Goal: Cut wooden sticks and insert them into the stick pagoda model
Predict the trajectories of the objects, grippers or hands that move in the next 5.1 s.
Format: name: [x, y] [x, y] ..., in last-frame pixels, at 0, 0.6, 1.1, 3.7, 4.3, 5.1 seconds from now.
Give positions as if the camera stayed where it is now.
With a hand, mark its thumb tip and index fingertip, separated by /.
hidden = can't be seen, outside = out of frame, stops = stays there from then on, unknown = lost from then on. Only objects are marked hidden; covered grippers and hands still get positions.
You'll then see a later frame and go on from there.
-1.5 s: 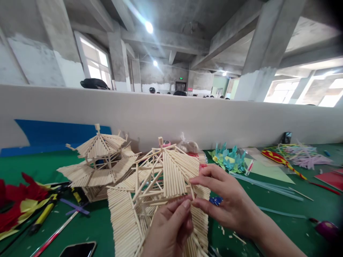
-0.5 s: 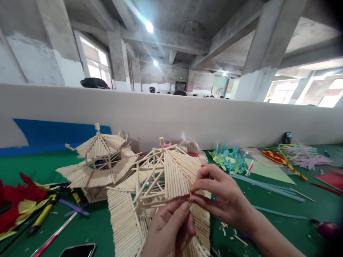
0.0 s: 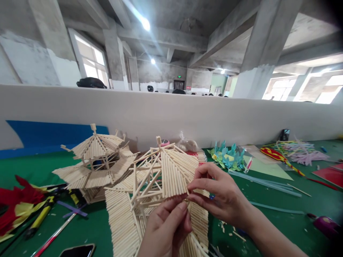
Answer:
short wooden stick: [187, 196] [187, 196] [188, 195] outside outside outside
left hand: [190, 203]/[189, 198] [190, 201]/[190, 199] [192, 201]/[190, 201] outside outside outside
right hand: [192, 196]/[188, 191] [192, 196]/[189, 193] [193, 197]/[188, 192] outside outside outside

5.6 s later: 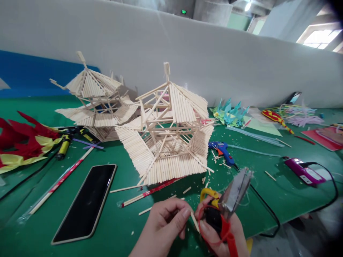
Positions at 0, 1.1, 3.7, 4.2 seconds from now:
short wooden stick: [195, 221] [185, 196] [186, 208] [193, 216]
scissors with red and yellow handles: [223, 212] [211, 209] [206, 227] [208, 229]
left hand: [194, 207]/[195, 221] [187, 198]/[189, 201] [188, 220]/[200, 226] [190, 220]/[203, 231]
right hand: [201, 219]/[203, 206] [210, 227]/[210, 205] [204, 230]/[201, 225] [201, 251]/[199, 221]

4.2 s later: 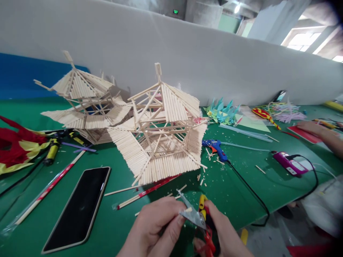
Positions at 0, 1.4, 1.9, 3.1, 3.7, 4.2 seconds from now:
short wooden stick: [186, 211] [186, 200] [185, 200] [182, 197] [182, 200] [182, 202]
scissors with red and yellow handles: [203, 223] [197, 213] [197, 217] stops
left hand: [184, 215]/[196, 224] [179, 205]/[187, 216] [185, 206]/[193, 217] [181, 204]/[187, 213] [187, 203]/[191, 215] [186, 205]/[191, 217]
right hand: [196, 246]/[195, 217] [193, 216]/[188, 210] [199, 209]/[191, 215] [195, 235]/[190, 209] [201, 239]/[191, 211] [197, 240]/[190, 212]

